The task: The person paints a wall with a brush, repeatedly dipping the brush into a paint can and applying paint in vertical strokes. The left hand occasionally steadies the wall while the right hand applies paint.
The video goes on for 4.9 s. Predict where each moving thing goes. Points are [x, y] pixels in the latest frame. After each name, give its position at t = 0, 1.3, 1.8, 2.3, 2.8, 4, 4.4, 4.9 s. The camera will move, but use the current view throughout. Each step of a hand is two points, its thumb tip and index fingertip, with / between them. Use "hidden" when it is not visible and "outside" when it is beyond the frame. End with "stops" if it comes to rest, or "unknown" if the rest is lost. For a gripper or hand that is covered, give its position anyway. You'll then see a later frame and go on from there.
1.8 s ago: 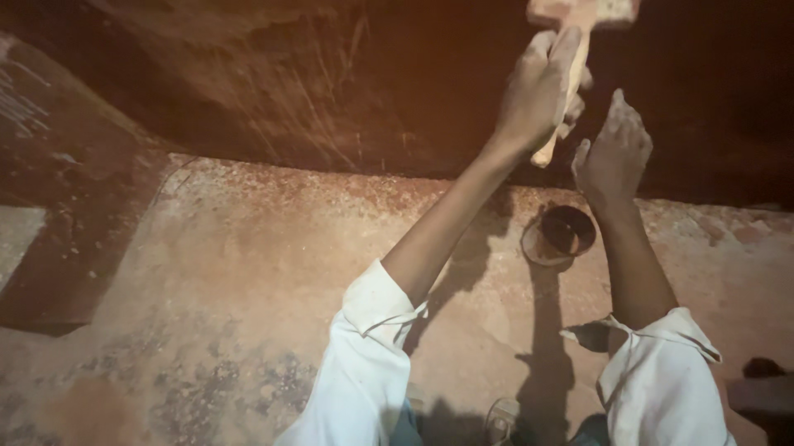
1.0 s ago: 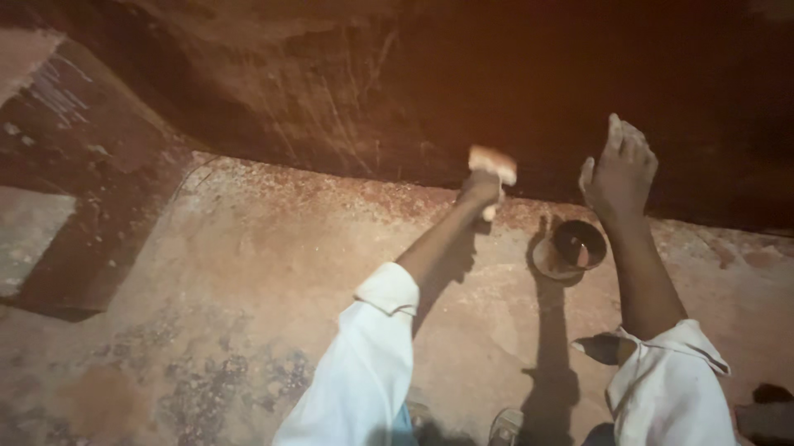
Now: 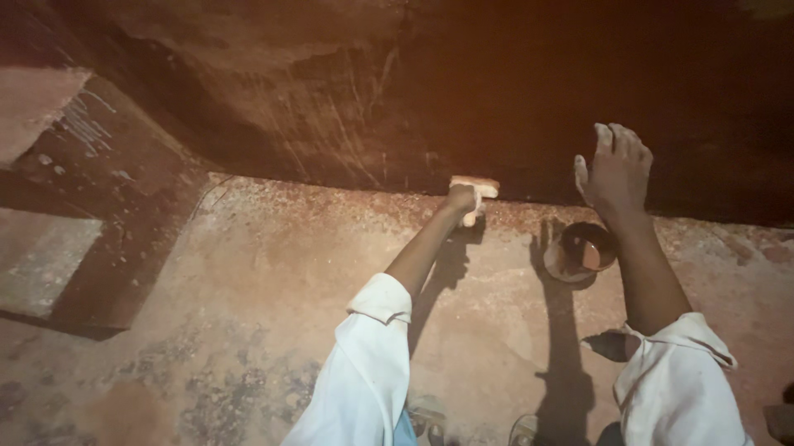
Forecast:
wide wooden paintbrush: [475, 192] [491, 184] [526, 192] [619, 34] [538, 131] [497, 172] [556, 59] [544, 155]
left hand: [483, 177]/[488, 172] [492, 188]/[491, 195] [509, 200]/[507, 200] [461, 146]/[446, 116] [466, 149]/[458, 116] [456, 143]/[446, 110] [462, 145]/[452, 112] [467, 150]/[458, 115]
right hand: [577, 157]/[602, 121] [509, 185]/[509, 214] [528, 193]/[524, 214] [628, 58]/[605, 76] [544, 150]/[531, 161] [496, 172]/[488, 178] [549, 92]/[544, 103] [547, 165]/[534, 172]

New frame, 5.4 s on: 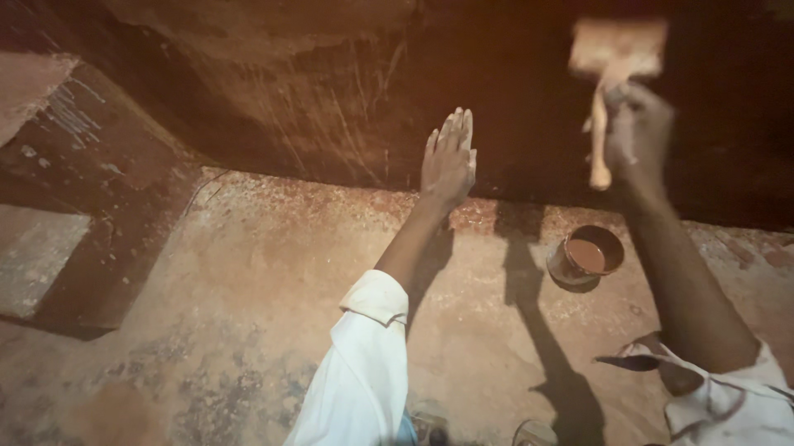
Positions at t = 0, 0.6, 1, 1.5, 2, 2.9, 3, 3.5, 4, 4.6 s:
wide wooden paintbrush: [617, 64] [487, 188] [515, 96] [536, 141] [601, 126] [612, 96] [577, 131] [600, 74] [516, 167] [551, 73]
left hand: [474, 150]/[466, 111] [450, 146]/[444, 108] [440, 148]/[433, 109] [449, 142]/[443, 105] [462, 131]/[452, 91] [468, 141]/[475, 96] [476, 139]/[481, 93] [477, 141]/[477, 96] [491, 143]/[495, 98] [458, 145]/[454, 105]
right hand: [616, 89]/[599, 98] [490, 186]/[481, 193] [491, 135]/[499, 144] [537, 166]/[534, 170] [583, 149]/[573, 156] [591, 129]/[594, 137] [559, 154]/[574, 172] [571, 104]/[576, 121] [502, 169]/[496, 175] [523, 99]/[531, 117]

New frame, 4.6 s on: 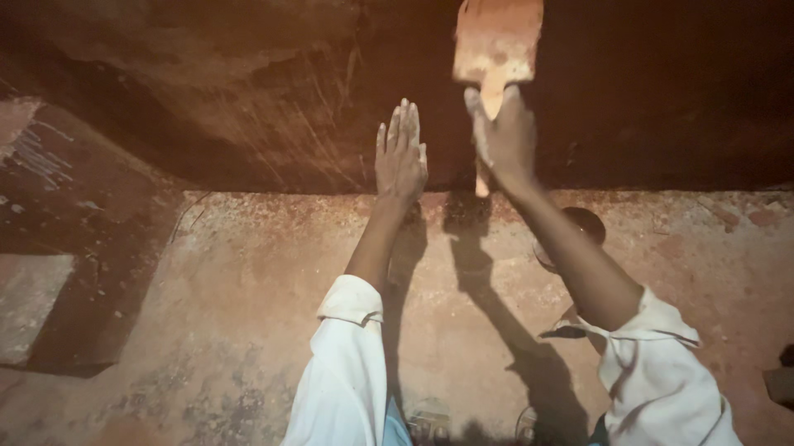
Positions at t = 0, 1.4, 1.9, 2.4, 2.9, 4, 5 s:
wide wooden paintbrush: [495, 66] [548, 40] [514, 194] [644, 40] [592, 192] [598, 211] [572, 221]
left hand: [421, 145]/[412, 106] [428, 146]/[405, 102] [439, 164]/[425, 121] [405, 177]/[399, 140] [406, 186]/[399, 146] [400, 229]/[391, 212] [393, 240]/[386, 233]
right hand: [471, 95]/[483, 111] [514, 84]/[534, 89] [505, 161]/[521, 161] [607, 84]/[624, 77] [580, 216]/[600, 194] [609, 219]/[615, 210] [577, 241]/[585, 236]

